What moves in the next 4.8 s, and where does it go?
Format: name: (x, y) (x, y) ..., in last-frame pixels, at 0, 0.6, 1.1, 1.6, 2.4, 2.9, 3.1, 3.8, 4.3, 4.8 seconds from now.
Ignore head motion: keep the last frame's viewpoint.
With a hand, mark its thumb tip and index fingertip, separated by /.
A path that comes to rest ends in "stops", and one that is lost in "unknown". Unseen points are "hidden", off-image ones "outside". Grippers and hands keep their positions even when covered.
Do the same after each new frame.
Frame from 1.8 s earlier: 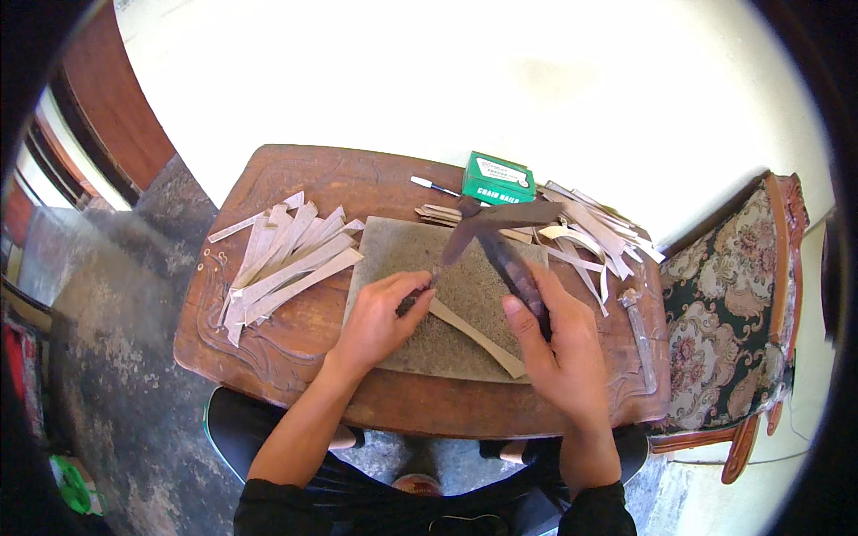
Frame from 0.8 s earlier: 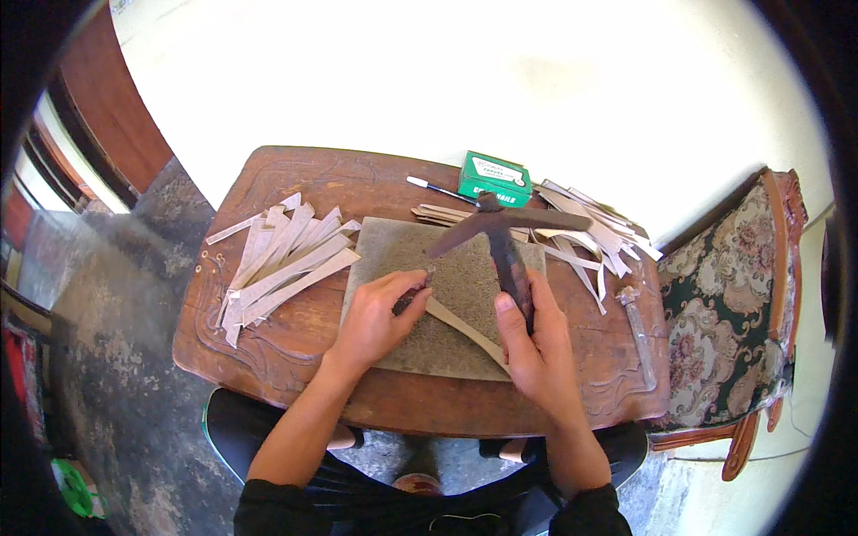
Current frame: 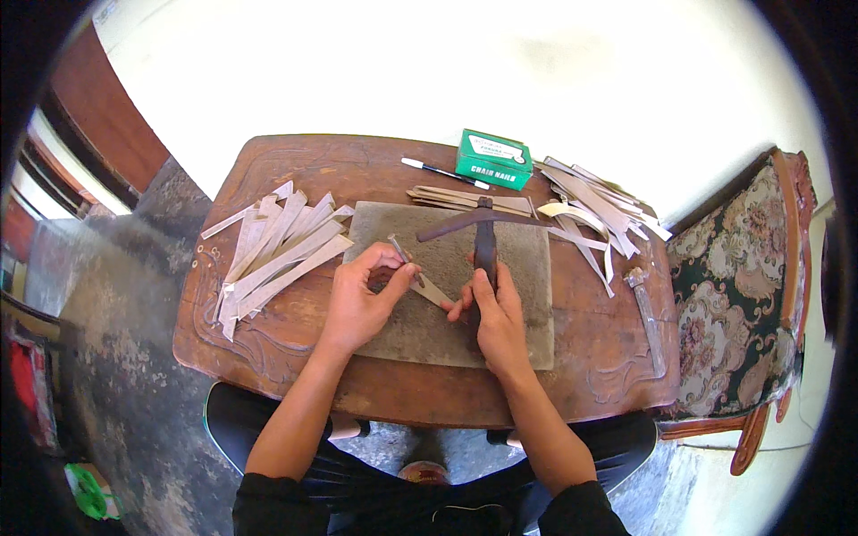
dark-handled metal hammer: (485, 241) (484, 241) (510, 241) (498, 253) (489, 239) (497, 236) (499, 233) (508, 231) (491, 244) (490, 245)
small metal hole punch: (406, 260) (415, 263) (426, 266) (428, 276) (432, 270) (432, 269) (430, 267) (427, 267) (414, 260) (422, 265)
left hand: (411, 269)/(405, 268) (418, 276)/(408, 272) (429, 283)/(422, 270) (429, 285)/(423, 273) (430, 285)/(427, 270) (429, 285)/(426, 269) (429, 285)/(425, 269) (428, 282)/(422, 268) (419, 271)/(415, 267) (426, 280)/(421, 271)
right hand: (480, 270)/(466, 261) (479, 271)/(464, 264) (503, 279)/(494, 267) (510, 312)/(517, 270) (510, 299)/(516, 253) (507, 298)/(513, 252) (509, 299)/(515, 255) (496, 270)/(484, 256) (485, 274)/(473, 269) (485, 273)/(473, 262)

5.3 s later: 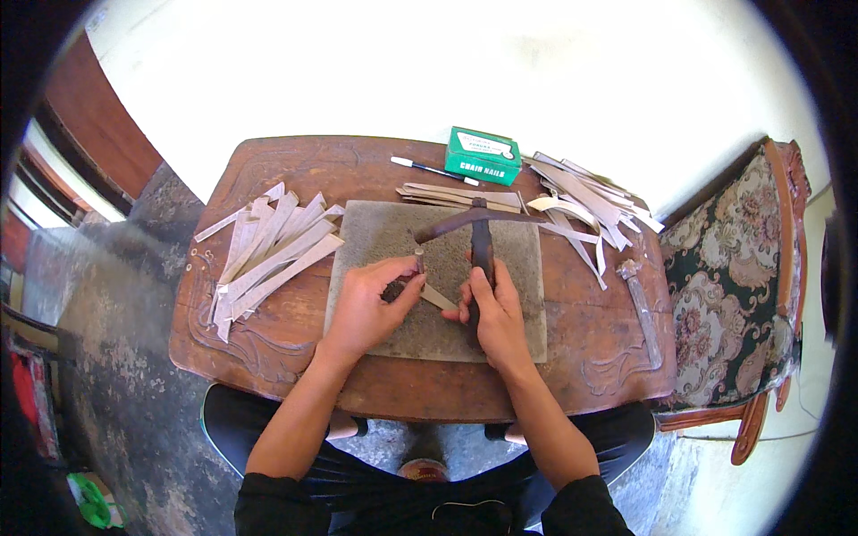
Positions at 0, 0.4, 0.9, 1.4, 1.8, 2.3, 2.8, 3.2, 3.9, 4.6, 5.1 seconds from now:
dark-handled metal hammer: (481, 240) (507, 235) (500, 252) (500, 249) (492, 247) (500, 232) (488, 246) (511, 227) (489, 244) (489, 243) (515, 238)
right hand: (476, 268)/(464, 260) (504, 275)/(498, 262) (511, 306)/(518, 268) (511, 306)/(516, 267) (511, 301)/(518, 259) (509, 294)/(516, 253) (503, 297)/(510, 257) (507, 278)/(500, 256) (484, 274)/(470, 267) (483, 273)/(470, 259) (509, 282)/(506, 270)

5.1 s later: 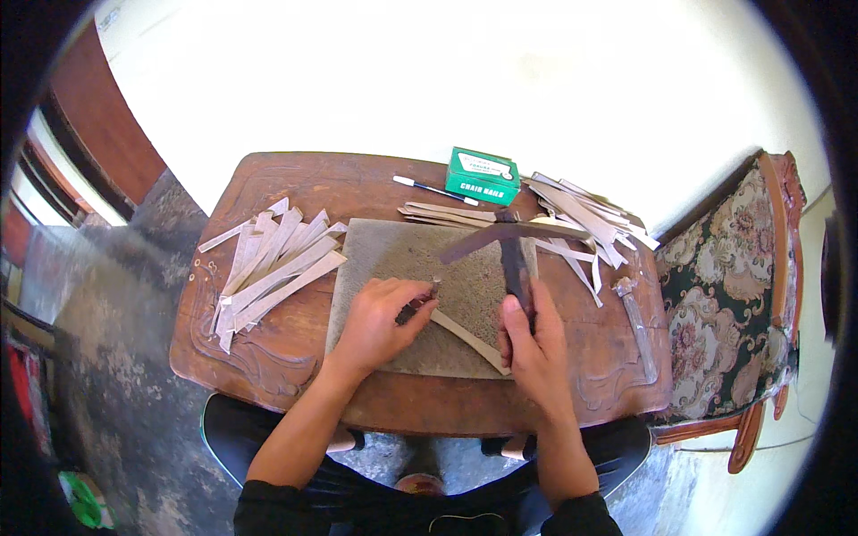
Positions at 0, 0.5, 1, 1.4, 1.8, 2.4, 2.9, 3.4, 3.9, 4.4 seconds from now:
dark-handled metal hammer: (512, 257) (494, 275) (492, 262) (490, 256) (484, 263) (487, 261) (503, 257) (499, 272) stops
right hand: (506, 300)/(503, 289) (504, 326)/(510, 288) (513, 317)/(519, 277) (509, 318)/(514, 275) (505, 316)/(513, 274) (506, 314)/(511, 276) (497, 300)/(486, 283) (492, 303)/(482, 284) (494, 302)/(478, 293) (495, 299)/(480, 291)

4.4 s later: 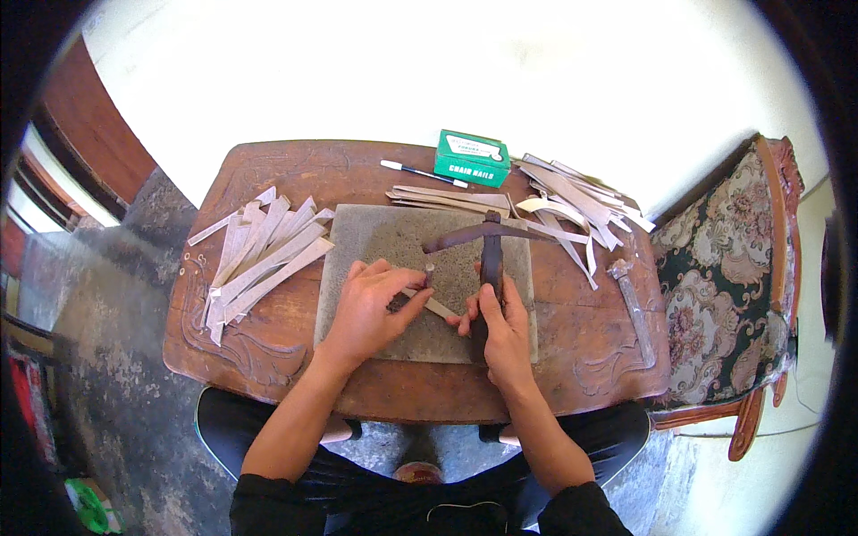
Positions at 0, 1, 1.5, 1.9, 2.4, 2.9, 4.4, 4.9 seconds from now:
small metal hole punch: (429, 276) (433, 285) (434, 283) (434, 279) (432, 282) (411, 270) (439, 287) (439, 289)
right hand: (486, 283)/(471, 275) (500, 313)/(504, 263) (509, 313)/(512, 262) (512, 307)/(517, 265) (507, 307)/(513, 271) (492, 285)/(476, 273) (506, 287)/(495, 276) (519, 310)/(525, 269)

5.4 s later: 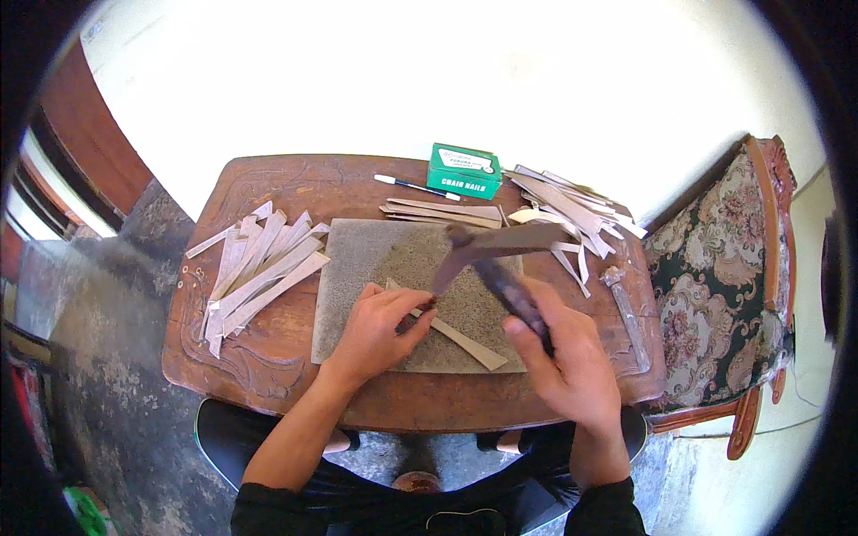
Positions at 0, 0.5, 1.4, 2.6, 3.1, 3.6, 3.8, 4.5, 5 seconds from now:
dark-handled metal hammer: (491, 272) (492, 267) (488, 269) (492, 268) (512, 261) (495, 271) (504, 267) (504, 275) (507, 273)
small metal hole punch: (432, 301) (433, 300) (417, 285) (427, 293) (440, 303) stops
right hand: (512, 324)/(517, 281) (509, 324)/(515, 279) (486, 298)/(470, 284) (489, 295)/(473, 283) (509, 300)/(501, 284) (513, 325)/(518, 282) (520, 323)/(525, 277) (517, 328)/(522, 292) (512, 330)/(521, 294)

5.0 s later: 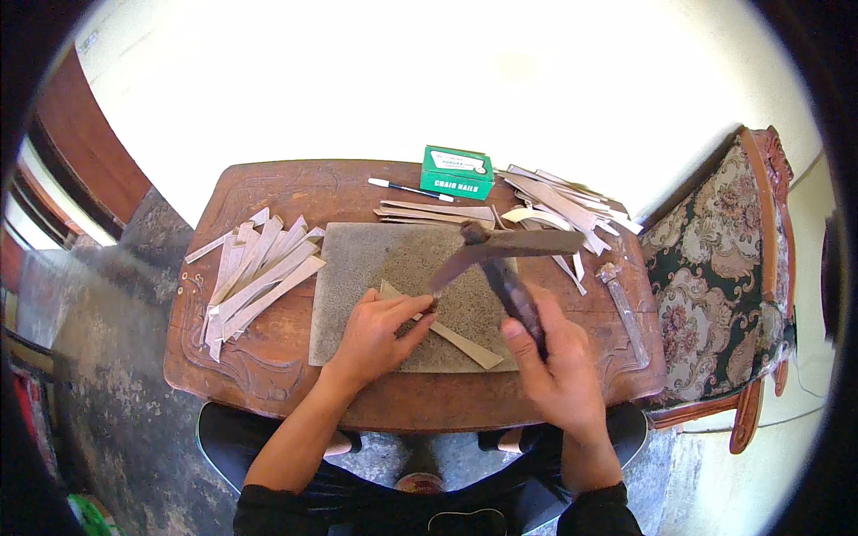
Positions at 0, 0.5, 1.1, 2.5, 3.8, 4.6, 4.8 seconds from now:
dark-handled metal hammer: (499, 272) (494, 271) (495, 269) (518, 262) (509, 280) (514, 257) (506, 275)
small metal hole punch: (434, 303) (417, 290) (422, 301) (441, 307) (442, 307) (441, 305) (426, 295)
right hand: (504, 328)/(513, 292) (490, 295)/(472, 283) (493, 294)/(474, 283) (516, 307)/(519, 286) (523, 333)/(528, 291) (514, 303)/(507, 289) (501, 298)/(486, 289)

